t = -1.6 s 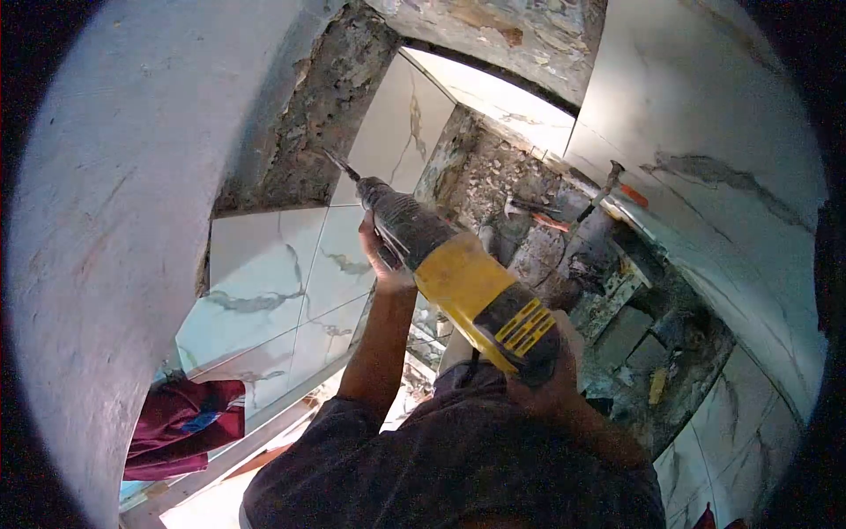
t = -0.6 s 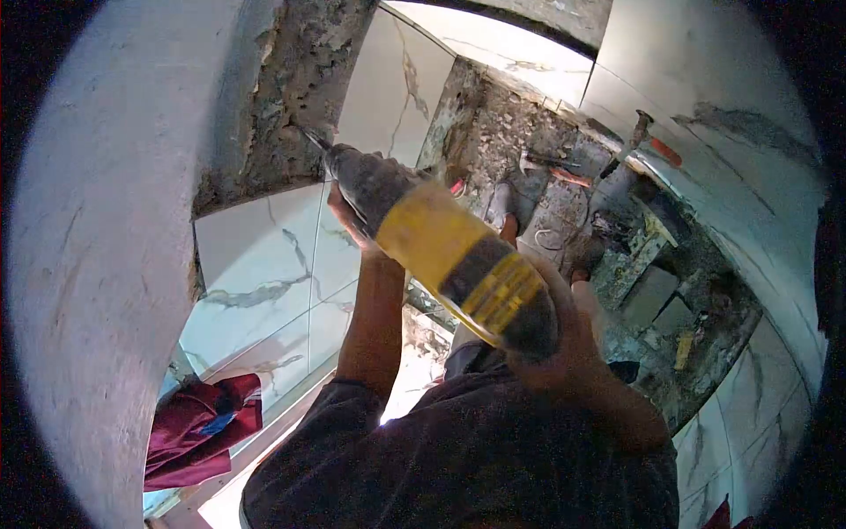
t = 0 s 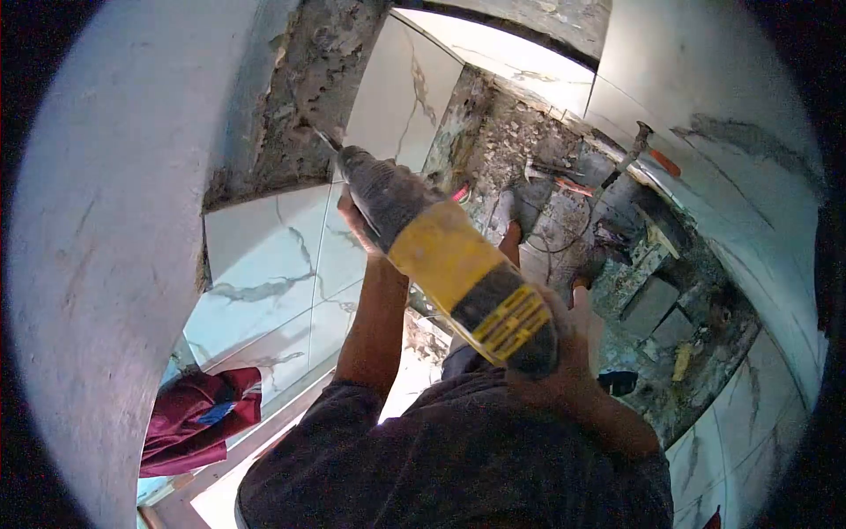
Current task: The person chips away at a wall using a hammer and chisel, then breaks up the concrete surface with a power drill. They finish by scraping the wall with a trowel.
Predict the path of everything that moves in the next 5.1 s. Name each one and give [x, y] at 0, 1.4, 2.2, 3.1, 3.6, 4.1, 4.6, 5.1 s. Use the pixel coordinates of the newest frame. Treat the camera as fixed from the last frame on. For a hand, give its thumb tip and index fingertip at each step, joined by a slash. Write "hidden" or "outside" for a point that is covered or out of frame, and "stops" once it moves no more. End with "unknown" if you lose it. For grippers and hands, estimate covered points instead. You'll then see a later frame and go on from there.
yellow and black hammer drill: [444, 255] [467, 242] [482, 243] [489, 239] [461, 228] [440, 210] [445, 219] [451, 221]
left hand: [341, 194]/[384, 165] [367, 165]/[396, 157] [378, 162]/[410, 160] [383, 151]/[413, 147] [360, 143]/[382, 140] [352, 136]/[380, 133] [352, 149]/[376, 145] [353, 152]/[379, 145]
right hand: [497, 363]/[518, 282] [506, 332]/[518, 298] [521, 343]/[524, 312] [525, 330]/[532, 300] [499, 315]/[513, 282] [472, 304]/[494, 261] [485, 300]/[501, 266] [501, 302]/[511, 269]

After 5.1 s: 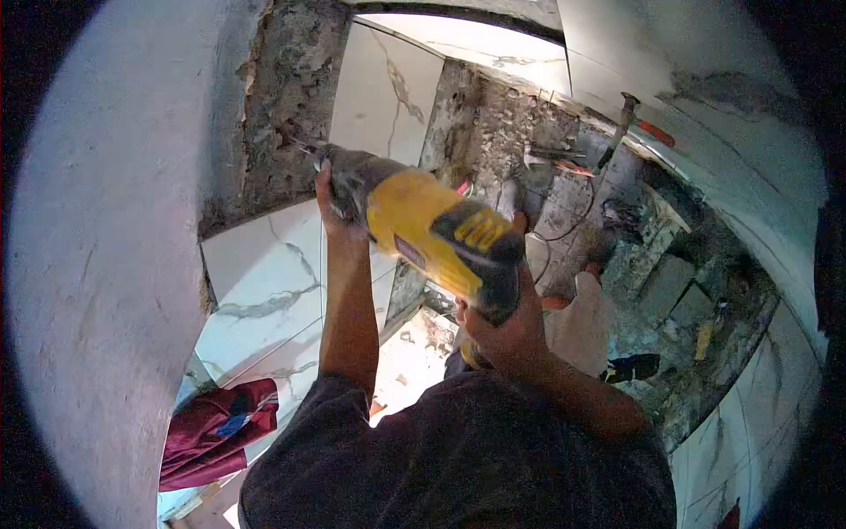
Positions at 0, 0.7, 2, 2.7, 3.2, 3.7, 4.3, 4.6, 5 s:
yellow and black hammer drill: [423, 225] [427, 210] [463, 248] [471, 234] [433, 213] [457, 227] [450, 203] [483, 142] [510, 235]
left hand: [324, 168]/[349, 157] [343, 145]/[360, 143] [352, 156]/[373, 157] [364, 143]/[382, 145] [340, 123]/[353, 128] [354, 138]/[373, 141] [348, 123]/[369, 126] [370, 99]/[393, 98] [391, 154]/[429, 147]
right hand: [480, 304]/[487, 269] [462, 302]/[469, 276] [506, 353]/[508, 322] [517, 345]/[515, 311] [468, 316]/[465, 293] [502, 328]/[498, 302] [494, 299]/[494, 271] [555, 229]/[542, 211] [554, 341]/[568, 292]

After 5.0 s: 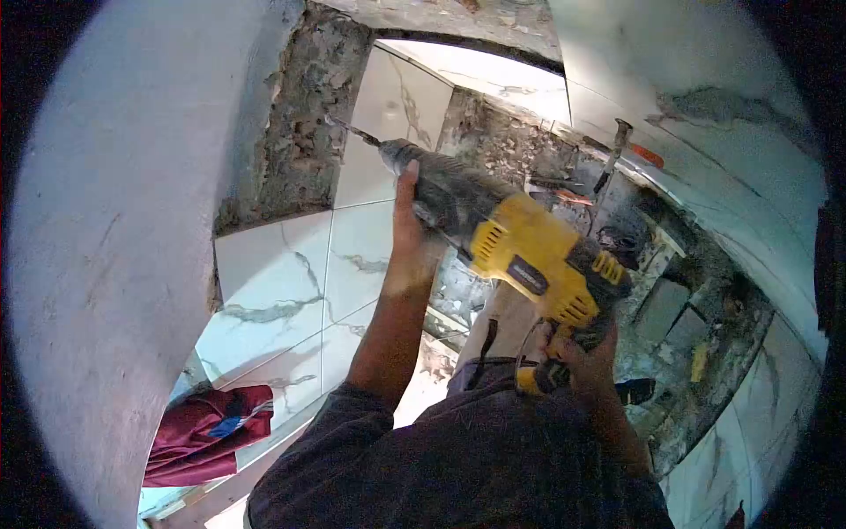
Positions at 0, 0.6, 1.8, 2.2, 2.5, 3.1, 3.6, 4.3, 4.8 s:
yellow and black hammer drill: [513, 241] [422, 209] [420, 218] [408, 188] [426, 237] [400, 225] [397, 188] [421, 178] [393, 264]
left hand: [409, 165]/[442, 162] [332, 144]/[355, 135] [331, 168]/[375, 138] [315, 146]/[352, 121] [332, 176]/[380, 149] [321, 171]/[364, 144] [317, 143]/[350, 122] [323, 126]/[361, 109] [316, 186]/[358, 149]
right hand: [553, 337]/[566, 295] [462, 307]/[491, 245] [473, 330]/[507, 255] [466, 292]/[492, 217] [480, 358]/[519, 282] [450, 333]/[478, 258] [452, 286]/[479, 207] [479, 273]/[505, 200] [458, 398]/[494, 307]

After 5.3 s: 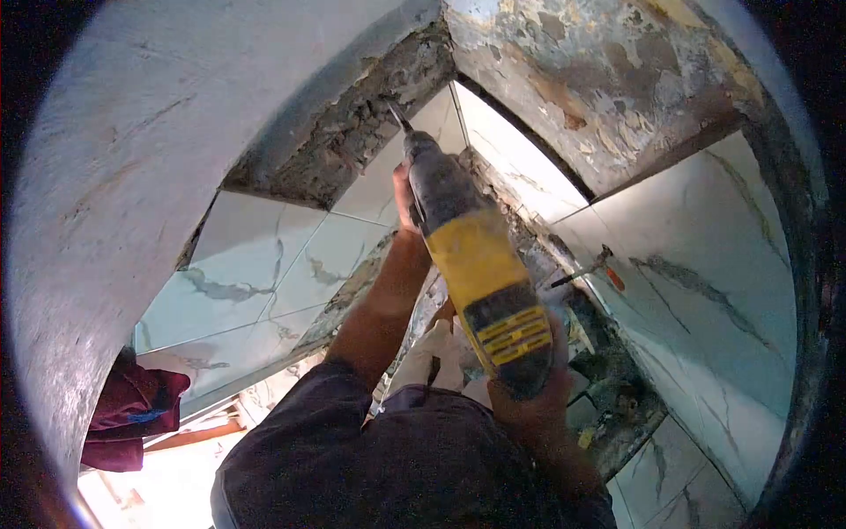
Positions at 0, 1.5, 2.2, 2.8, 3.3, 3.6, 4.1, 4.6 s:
yellow and black hammer drill: [471, 258] [493, 244] [515, 311] [503, 282] [526, 304] [517, 281] [523, 303] [531, 303]
left hand: [396, 176]/[446, 157] [420, 150]/[451, 155] [481, 204]/[482, 212] [466, 189]/[472, 195] [488, 211]/[492, 217] [472, 192]/[478, 198] [483, 207]/[487, 215] [489, 206]/[493, 213]
right hand: [498, 365]/[542, 306] [514, 334]/[555, 290] [524, 382]/[527, 360] [510, 347]/[506, 331] [542, 372]/[537, 350] [534, 345]/[526, 327] [534, 368]/[528, 349] [542, 378]/[539, 359]

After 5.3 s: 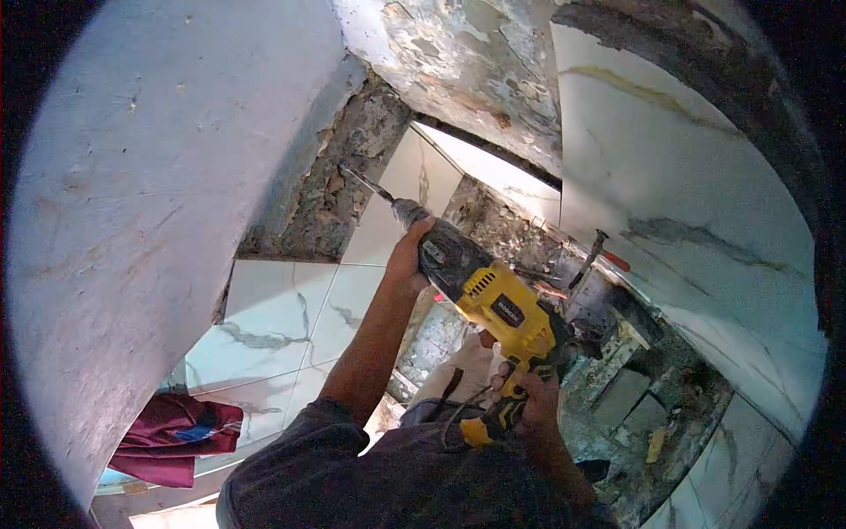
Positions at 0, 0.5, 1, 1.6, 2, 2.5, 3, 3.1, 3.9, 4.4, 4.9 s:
yellow and black hammer drill: [494, 296] [499, 299] [511, 319] [467, 371] [480, 300] [449, 260] [452, 266] [444, 256] [436, 300] [408, 296] [404, 290]
left hand: [427, 216]/[439, 222] [439, 225]/[449, 232] [416, 236]/[453, 236] [374, 289]/[440, 273] [396, 227]/[433, 227] [386, 188]/[416, 192] [391, 197]/[415, 200] [391, 189]/[413, 192] [378, 218]/[409, 220] [359, 227]/[394, 221] [351, 227]/[385, 215]
right hand: [515, 373]/[514, 356] [522, 371]/[520, 355] [545, 410]/[565, 379] [499, 457]/[531, 395] [508, 382]/[521, 360] [477, 326]/[486, 310] [477, 343]/[487, 325] [465, 329]/[477, 312] [453, 382]/[480, 345] [425, 390]/[463, 333] [446, 387]/[464, 329]

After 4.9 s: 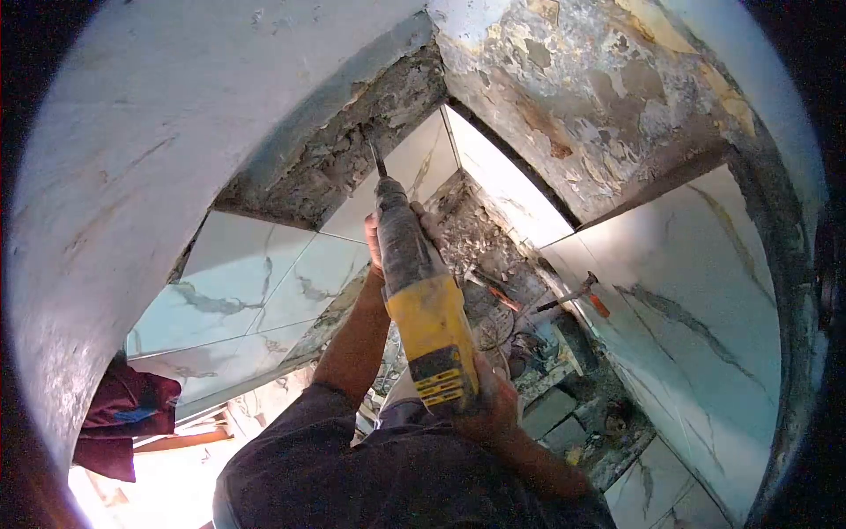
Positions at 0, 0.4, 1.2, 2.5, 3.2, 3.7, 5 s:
yellow and black hammer drill: [423, 302] [422, 284] [397, 292] [420, 351] [429, 343] [472, 348] [473, 325]
left hand: [373, 212]/[417, 209] [373, 201]/[413, 196] [358, 199]/[397, 199] [357, 250]/[402, 253] [363, 236]/[403, 243] [417, 252]/[425, 261] [423, 258]/[430, 262]
right hand: [443, 406]/[481, 356] [451, 381]/[476, 331] [426, 393]/[444, 335] [439, 442]/[474, 394] [448, 421]/[487, 382] [484, 414]/[490, 387] [496, 376]/[482, 363]

